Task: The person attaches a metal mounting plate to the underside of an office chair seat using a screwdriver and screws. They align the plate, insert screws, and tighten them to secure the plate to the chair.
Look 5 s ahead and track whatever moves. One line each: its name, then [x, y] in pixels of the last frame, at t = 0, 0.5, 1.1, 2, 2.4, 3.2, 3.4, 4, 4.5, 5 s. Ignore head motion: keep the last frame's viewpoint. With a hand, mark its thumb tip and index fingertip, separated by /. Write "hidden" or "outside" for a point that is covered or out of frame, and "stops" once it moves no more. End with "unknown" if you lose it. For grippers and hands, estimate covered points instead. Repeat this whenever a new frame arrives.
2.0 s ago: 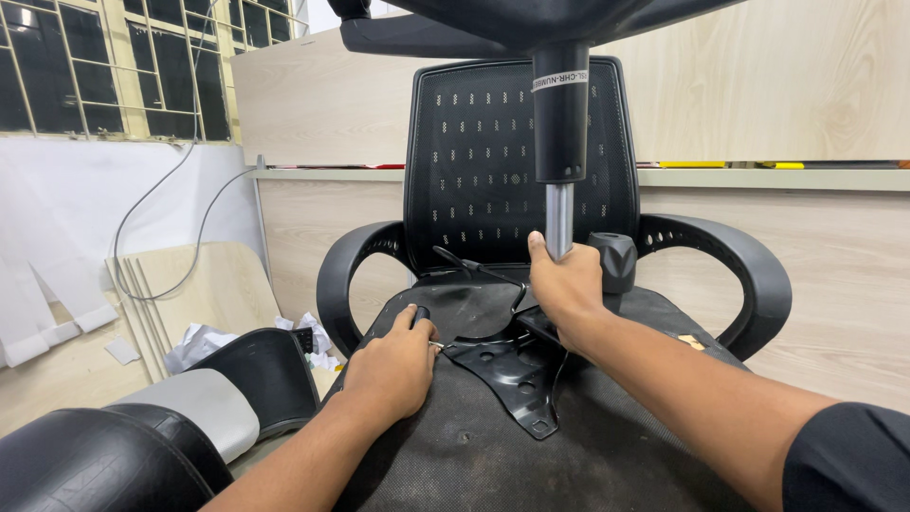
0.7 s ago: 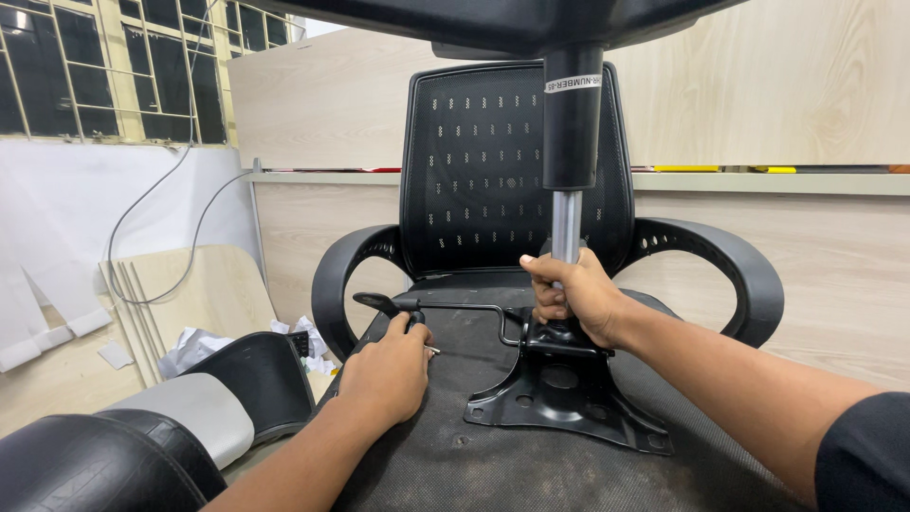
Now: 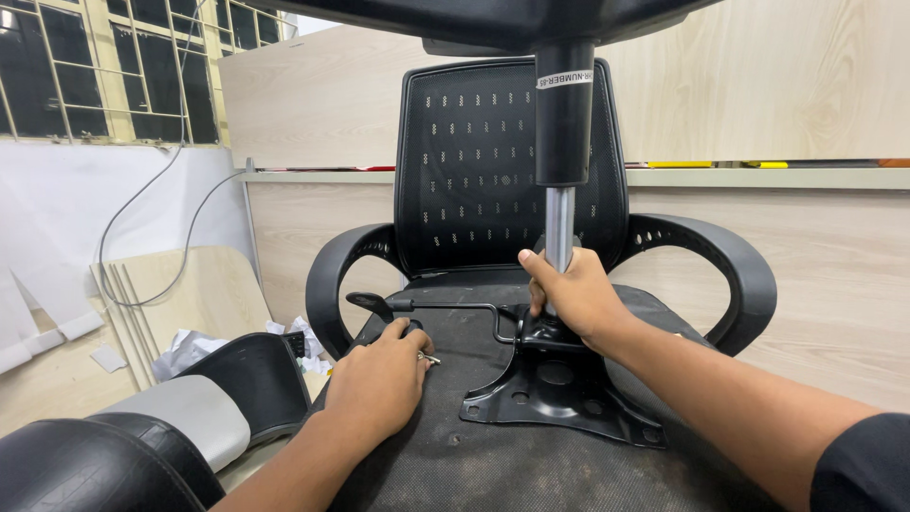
black metal mounting plate with gas cylinder and chair base: [556, 336] [554, 333] [554, 333] [544, 334] [541, 336] [541, 334] [543, 334] [532, 331] stops
left hand: [427, 364]/[423, 357] [427, 366]/[424, 353] [425, 366]/[425, 352] [427, 369]/[428, 359] [427, 368]/[429, 359] [437, 365]/[446, 349] [436, 366]/[446, 356] [431, 377]/[433, 367] [432, 377]/[440, 366] [431, 385]/[441, 368]
right hand: [521, 254]/[533, 281] [526, 316]/[573, 292] [526, 319]/[567, 326] [514, 319]/[545, 333] [513, 321]/[544, 333] [554, 351]/[591, 316] [556, 371]/[582, 329] [558, 359]/[567, 300] [562, 357]/[557, 300] [565, 363]/[556, 305]

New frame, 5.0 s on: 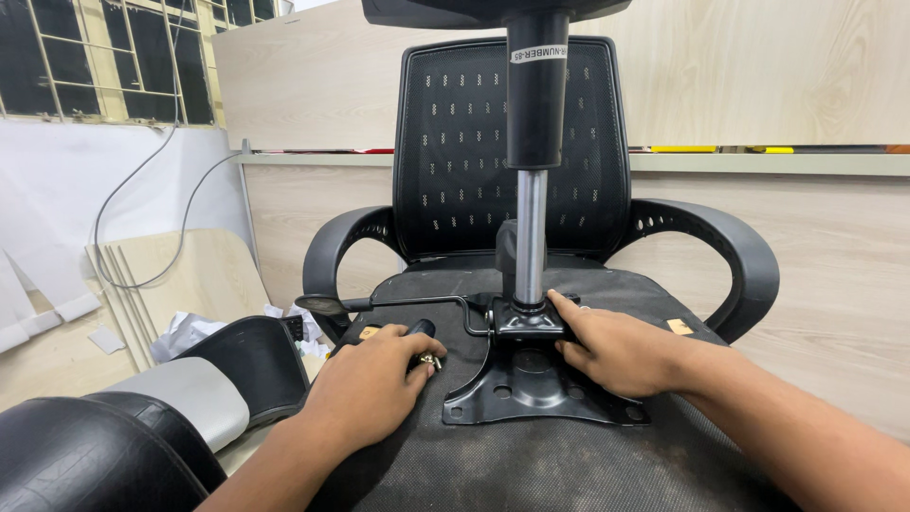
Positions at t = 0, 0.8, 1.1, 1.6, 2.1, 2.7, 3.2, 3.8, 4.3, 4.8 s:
silver screw: hidden hidden hidden [447, 351] [454, 345] [467, 377] [459, 401] [449, 413] [435, 395] [439, 406]
left hand: [428, 368]/[439, 352] [438, 368]/[437, 352] [441, 366]/[434, 355] [445, 359]/[439, 354] [449, 351]/[446, 355] [464, 376]/[466, 372] [456, 403]/[457, 398] [443, 414]/[445, 410] [421, 397]/[429, 395] [437, 410]/[437, 399]

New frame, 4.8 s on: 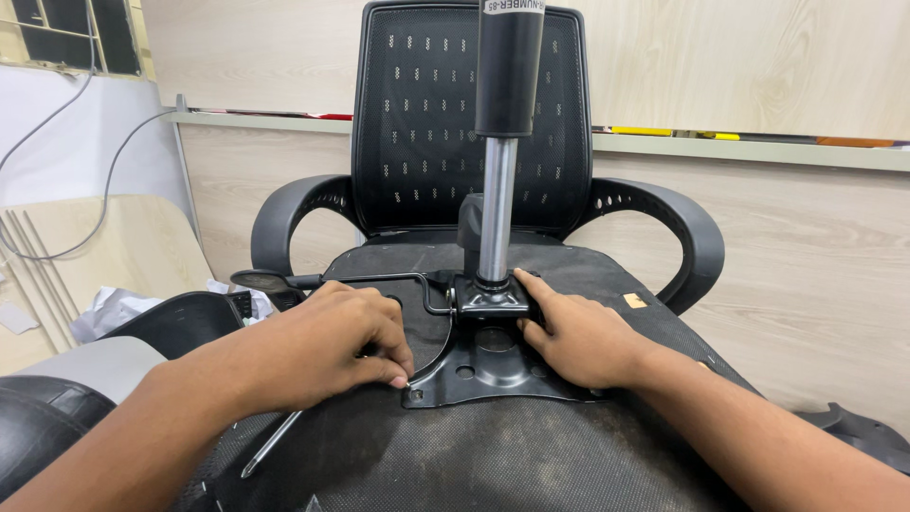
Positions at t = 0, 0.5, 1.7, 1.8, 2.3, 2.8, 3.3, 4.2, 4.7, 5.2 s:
left hand: [406, 388]/[405, 377] [422, 394]/[431, 376] [426, 390]/[446, 374] [428, 391]/[452, 374] [416, 381]/[459, 362] [424, 381]/[466, 369] [417, 397]/[460, 393] [418, 403]/[464, 391] [419, 402]/[467, 389] [411, 403]/[433, 369]

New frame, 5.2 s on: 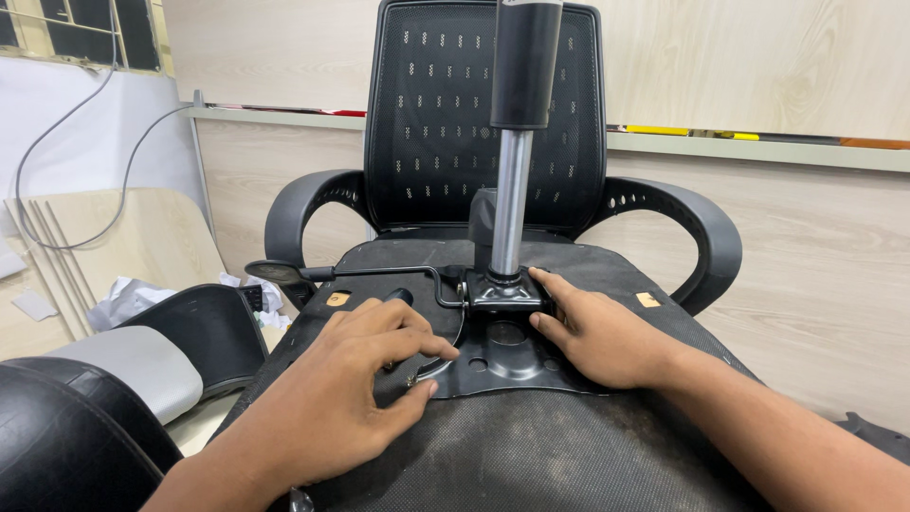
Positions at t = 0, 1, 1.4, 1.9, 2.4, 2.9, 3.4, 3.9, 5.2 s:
black-handled screwdriver: [387, 307] [387, 307] [387, 307] [387, 307] [355, 332] [356, 327] [398, 303] [477, 301] [533, 296]
left hand: [426, 396]/[448, 363] [411, 370]/[361, 306] [405, 356]/[363, 305] [388, 338]/[360, 303] [375, 348]/[359, 291] [375, 329]/[363, 270] [401, 315]/[402, 247] [472, 318]/[462, 235] [429, 370]/[437, 358]
right hand: [529, 320]/[534, 267] [528, 319]/[531, 264] [529, 320]/[534, 265] [526, 317]/[534, 272] [526, 318]/[530, 266] [550, 307]/[561, 248] [501, 309]/[491, 310] [484, 263]/[457, 290] [539, 249]/[538, 267]

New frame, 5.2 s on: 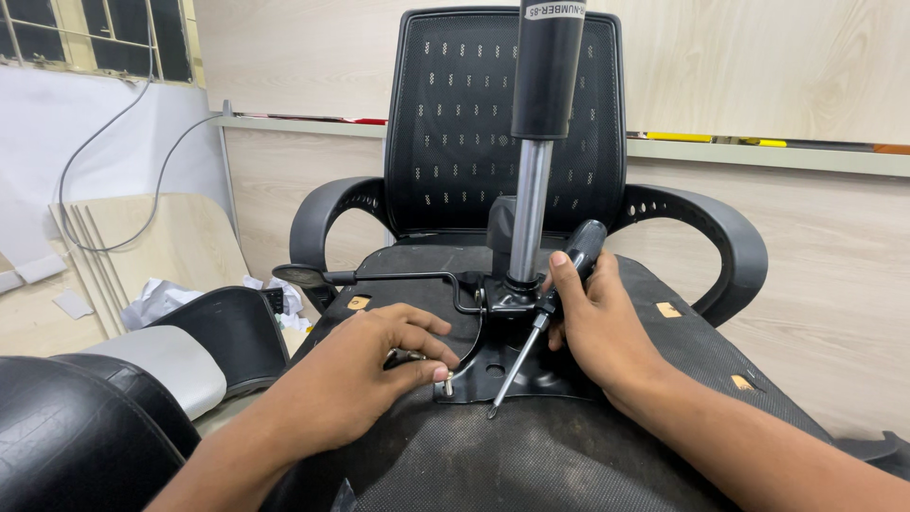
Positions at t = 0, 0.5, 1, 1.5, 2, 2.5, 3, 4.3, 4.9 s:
black-handled screwdriver: [550, 302] [548, 301] [533, 279] [509, 275] [498, 234] [493, 241] [464, 236] [484, 240] [478, 243]
right hand: [556, 254]/[556, 272] [549, 252]/[557, 265] [524, 228]/[564, 159] [496, 239]/[529, 136] [501, 194]/[551, 87] [487, 205]/[528, 92] [452, 203]/[465, 81] [476, 168]/[491, 87] [458, 205]/[484, 96]

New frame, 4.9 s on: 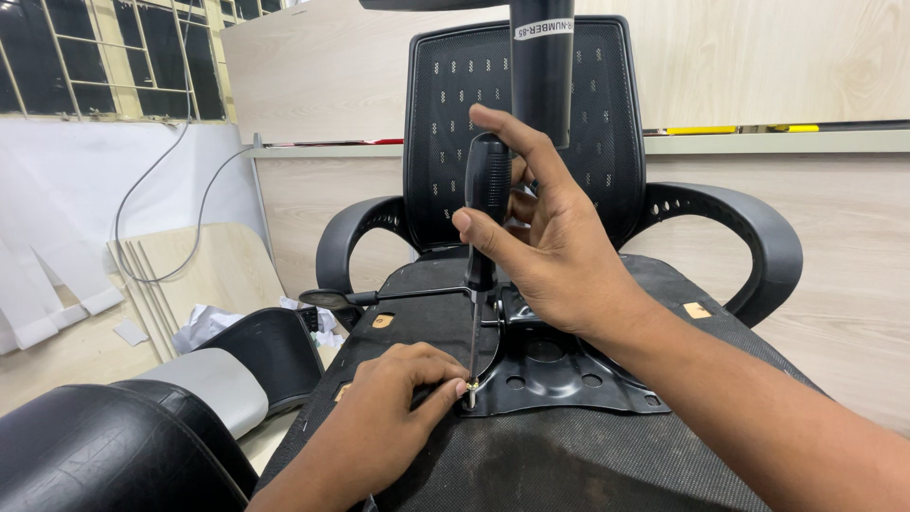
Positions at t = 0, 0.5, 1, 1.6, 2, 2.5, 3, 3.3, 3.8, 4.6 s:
black-handled screwdriver: [481, 262] [482, 261] [478, 268] [472, 268] [464, 272] [474, 271] [463, 269] [469, 272] stops
left hand: [460, 387]/[466, 385] [477, 419]/[462, 386] [480, 414]/[476, 372] [483, 414]/[478, 376] [482, 413]/[479, 371] [486, 413]/[474, 377] [473, 399]/[473, 379] [471, 403]/[464, 378] [466, 402]/[474, 384] [462, 395]/[464, 367]
right hand: [459, 227]/[476, 122] [483, 214]/[479, 120] [494, 200]/[473, 130] [480, 205]/[464, 128] [474, 202]/[447, 142] [448, 222]/[447, 130] [460, 210]/[443, 128] [455, 211]/[446, 145] [461, 203]/[455, 150] [459, 209]/[449, 128]

